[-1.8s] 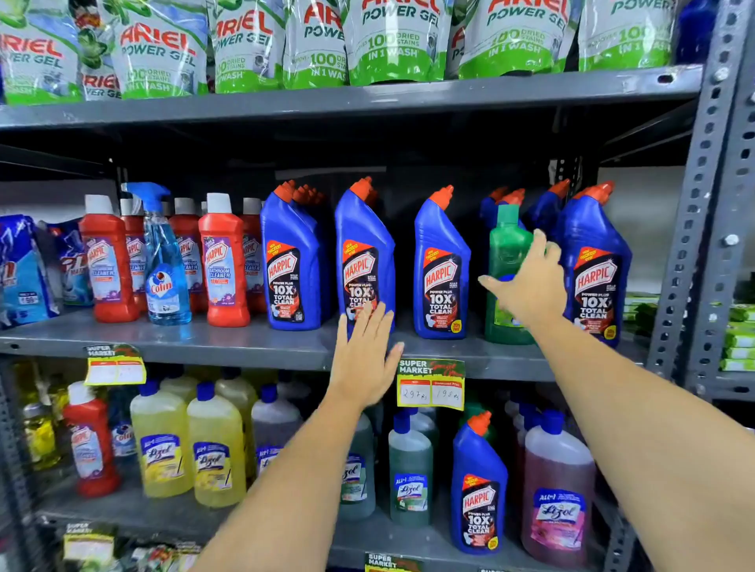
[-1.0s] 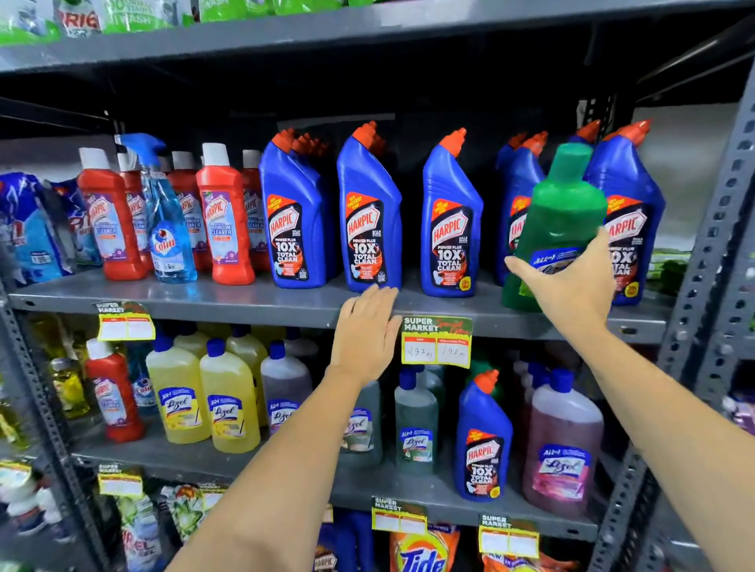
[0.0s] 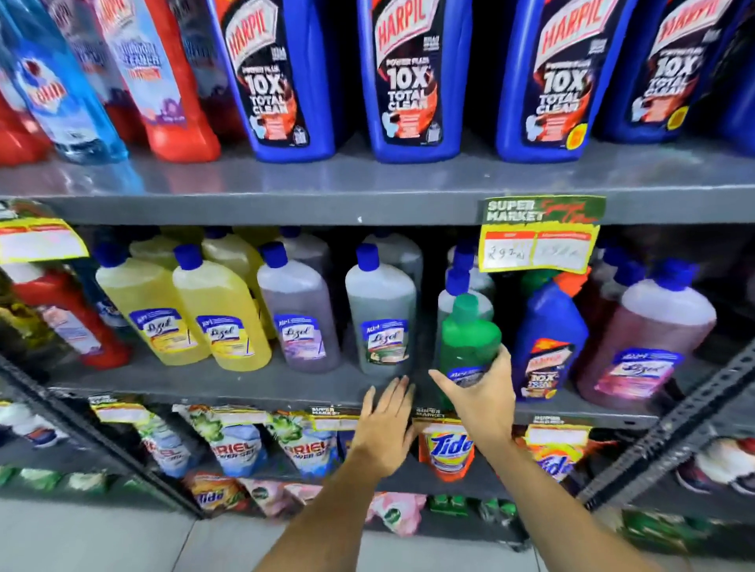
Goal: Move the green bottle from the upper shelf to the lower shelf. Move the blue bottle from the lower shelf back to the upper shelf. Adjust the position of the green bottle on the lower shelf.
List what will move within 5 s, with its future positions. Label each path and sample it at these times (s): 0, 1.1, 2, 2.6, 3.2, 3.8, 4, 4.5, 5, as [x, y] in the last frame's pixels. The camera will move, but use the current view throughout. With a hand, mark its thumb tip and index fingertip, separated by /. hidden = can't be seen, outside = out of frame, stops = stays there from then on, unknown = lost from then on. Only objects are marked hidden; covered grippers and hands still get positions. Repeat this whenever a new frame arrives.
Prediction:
blue Harpic toilet cleaner bottle: [547, 340] [558, 347] outside outside [722, 5] outside outside [720, 4] [720, 4]
left hand: [417, 424]/[408, 387] [421, 423]/[409, 384] [477, 203]/[478, 174] [483, 192]/[474, 173] [486, 192]/[474, 176] [486, 192]/[473, 179] [488, 190]/[477, 175] [425, 385]/[423, 350] [424, 460]/[413, 423]
right hand: [429, 372]/[481, 344] [511, 368]/[579, 355] [706, 43]/outside [625, 141]/outside [607, 129]/outside [606, 128]/outside [608, 129]/outside [552, 339]/[567, 311] [421, 359]/[485, 312]

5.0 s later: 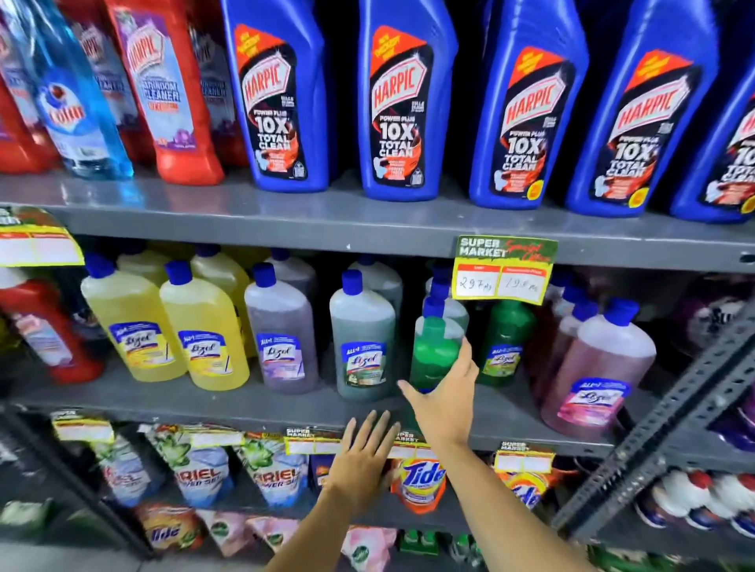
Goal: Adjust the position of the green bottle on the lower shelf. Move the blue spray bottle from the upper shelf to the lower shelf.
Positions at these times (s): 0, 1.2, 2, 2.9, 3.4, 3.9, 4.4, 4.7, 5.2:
green Lizol bottle: [434, 367] [506, 370] [512, 362] [524, 369] [524, 369] hidden hidden hidden hidden
blue Colin spray bottle: [61, 83] [61, 83] [61, 83] [61, 83] [61, 83] [61, 83] [61, 83] [61, 83] [55, 52]
left hand: [396, 484]/[387, 447] [398, 460]/[397, 417] [397, 462]/[396, 419] [402, 456]/[391, 408] [258, 363]/[234, 309] outside outside outside outside/[1, 185]
right hand: [397, 381]/[458, 338] [469, 393]/[519, 378] [477, 387]/[525, 373] [502, 409]/[519, 383] [371, 252]/[403, 190] [50, 181]/[55, 95] outside [31, 73]/[84, 17] [57, 119]/[92, 85]

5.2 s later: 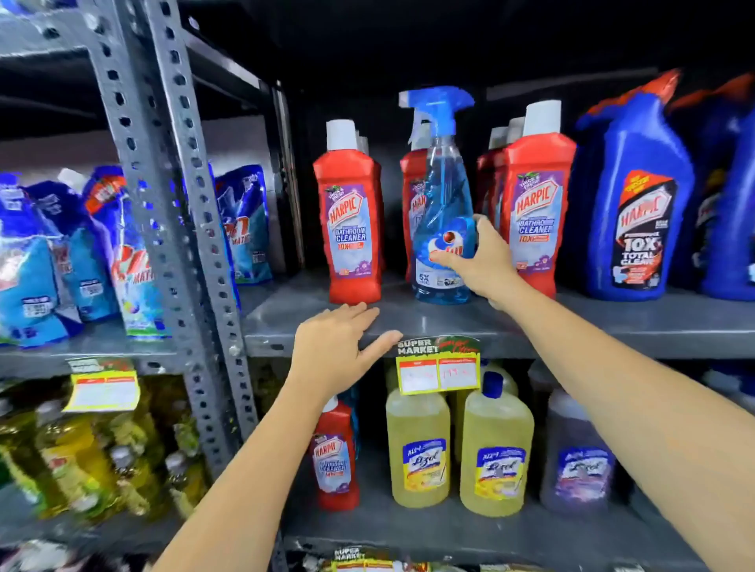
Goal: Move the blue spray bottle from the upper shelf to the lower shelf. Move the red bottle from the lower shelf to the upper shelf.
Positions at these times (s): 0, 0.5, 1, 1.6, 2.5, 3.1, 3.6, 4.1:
blue Colin spray bottle: [444, 206] [527, 236] [427, 450] [419, 457] [414, 469] stops
red Harpic bathroom cleaner bottle: [334, 455] [334, 455] [334, 455] [334, 455] [332, 444] [395, 341] [436, 216] [433, 223]
left hand: [394, 333]/[373, 316] [364, 359]/[359, 324] [361, 568]/[358, 522] outside/[351, 534] outside/[349, 543] [332, 456]/[333, 421] [365, 354]/[364, 316] [368, 360]/[363, 317]
right hand: [430, 257]/[455, 227] [474, 298]/[520, 252] [413, 510]/[430, 460] [409, 504]/[426, 465] [311, 452]/[342, 416] [376, 366]/[417, 321] [422, 203]/[454, 173] [418, 311]/[438, 256]

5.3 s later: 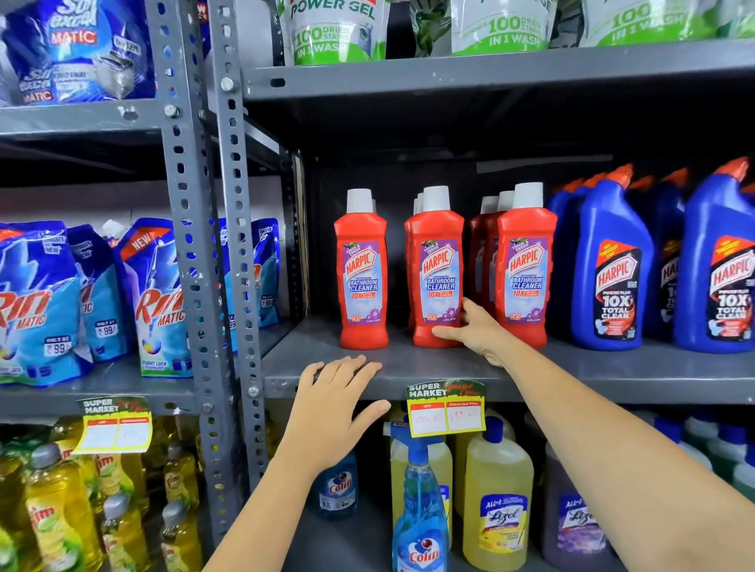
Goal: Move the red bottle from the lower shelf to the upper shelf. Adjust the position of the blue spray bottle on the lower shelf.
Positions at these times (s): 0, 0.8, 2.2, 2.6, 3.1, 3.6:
blue Colin spray bottle: [421, 519] [421, 519] [350, 487] [339, 481] [332, 481] [331, 481]
red Harpic bathroom cleaner bottle: [438, 271] [442, 293] stops
left hand: [383, 399]/[377, 365] [345, 553]/[330, 503] outside stops
right hand: [431, 334]/[441, 304] [449, 467]/[454, 458] [350, 547]/[369, 515] [338, 544]/[356, 500] [327, 529]/[343, 487] [327, 527]/[343, 484]

